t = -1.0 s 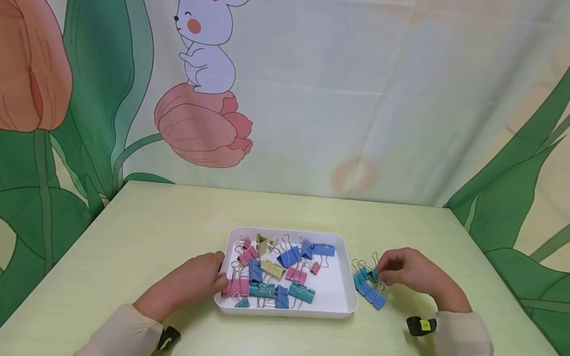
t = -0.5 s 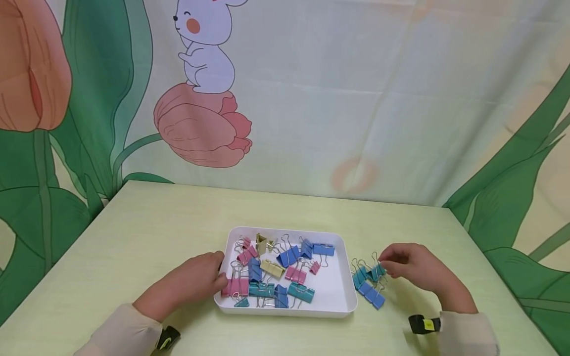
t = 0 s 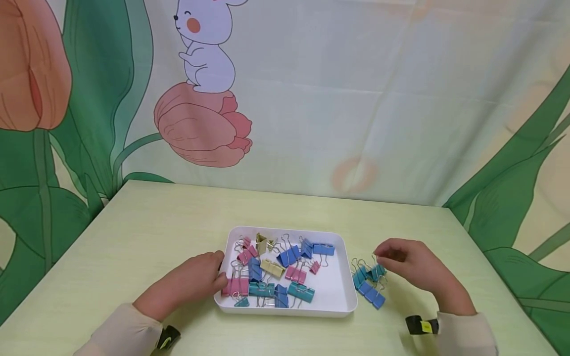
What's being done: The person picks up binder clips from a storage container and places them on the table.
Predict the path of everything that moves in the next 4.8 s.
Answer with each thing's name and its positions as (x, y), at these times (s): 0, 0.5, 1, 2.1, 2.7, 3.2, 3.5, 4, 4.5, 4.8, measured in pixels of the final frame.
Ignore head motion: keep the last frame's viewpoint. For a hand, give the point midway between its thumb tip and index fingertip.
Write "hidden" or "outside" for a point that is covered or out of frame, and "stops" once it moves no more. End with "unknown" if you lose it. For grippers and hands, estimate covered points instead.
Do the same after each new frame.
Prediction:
right hand: (360, 250) (351, 251) (337, 255) (304, 274) (295, 280) (291, 282) (290, 282) (293, 278) (298, 272) (301, 269)

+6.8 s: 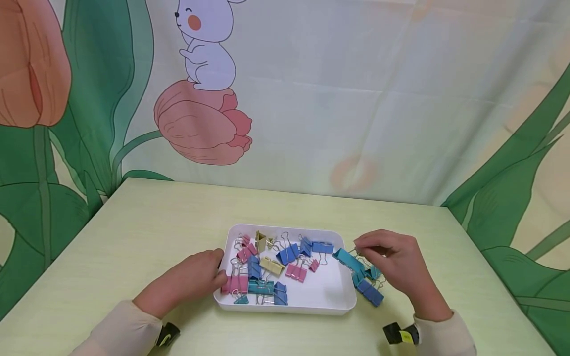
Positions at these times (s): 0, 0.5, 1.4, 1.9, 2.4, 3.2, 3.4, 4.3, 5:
large teal binder clip: (349, 261) (360, 254) (373, 265) (380, 274) (387, 289) (391, 303) (389, 305) (384, 302) (383, 303)
right hand: (343, 239) (355, 235) (364, 240) (367, 246) (369, 258) (369, 270) (368, 271) (369, 269) (371, 261)

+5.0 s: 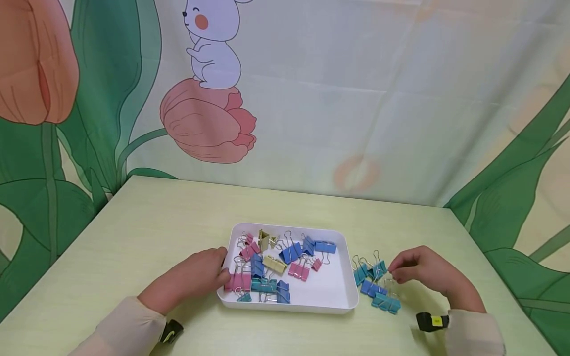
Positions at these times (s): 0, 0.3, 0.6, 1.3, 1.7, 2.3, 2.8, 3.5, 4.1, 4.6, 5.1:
right hand: (373, 261) (373, 261) (372, 260) (359, 252) (350, 254) (343, 253) (335, 254) (322, 258) (311, 264) (307, 267) (302, 270)

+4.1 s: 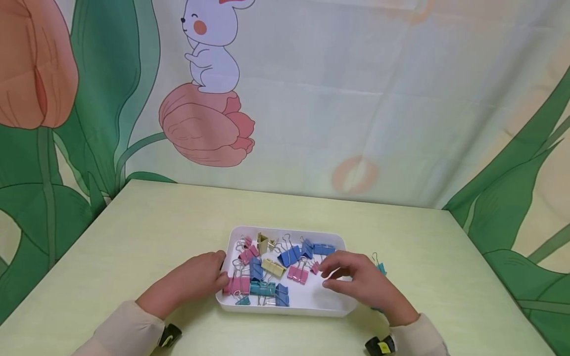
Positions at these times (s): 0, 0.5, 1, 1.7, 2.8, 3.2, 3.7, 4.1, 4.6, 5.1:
right hand: (310, 266) (305, 270) (301, 272) (297, 274) (284, 274) (272, 275) (266, 278) (265, 279) (267, 279) (278, 268)

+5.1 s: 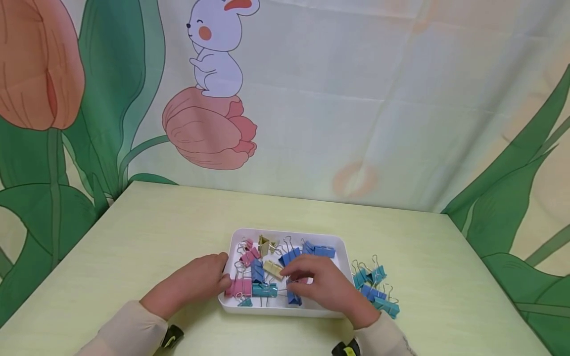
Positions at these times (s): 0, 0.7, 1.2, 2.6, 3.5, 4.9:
blue binder clip: (293, 293) (320, 272) (339, 261) (393, 264) (388, 274) (378, 279)
right hand: (279, 269) (308, 246) (328, 237) (374, 241) (373, 255) (362, 259)

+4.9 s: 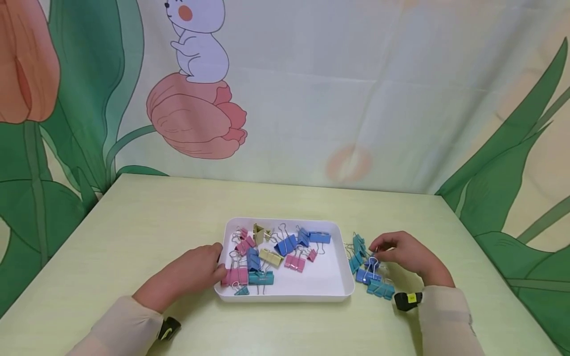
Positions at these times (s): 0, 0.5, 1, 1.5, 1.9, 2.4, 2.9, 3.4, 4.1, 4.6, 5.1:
right hand: (356, 244) (358, 241) (351, 232) (335, 228) (317, 226) (294, 227) (286, 234) (283, 240) (284, 245) (286, 250) (288, 245)

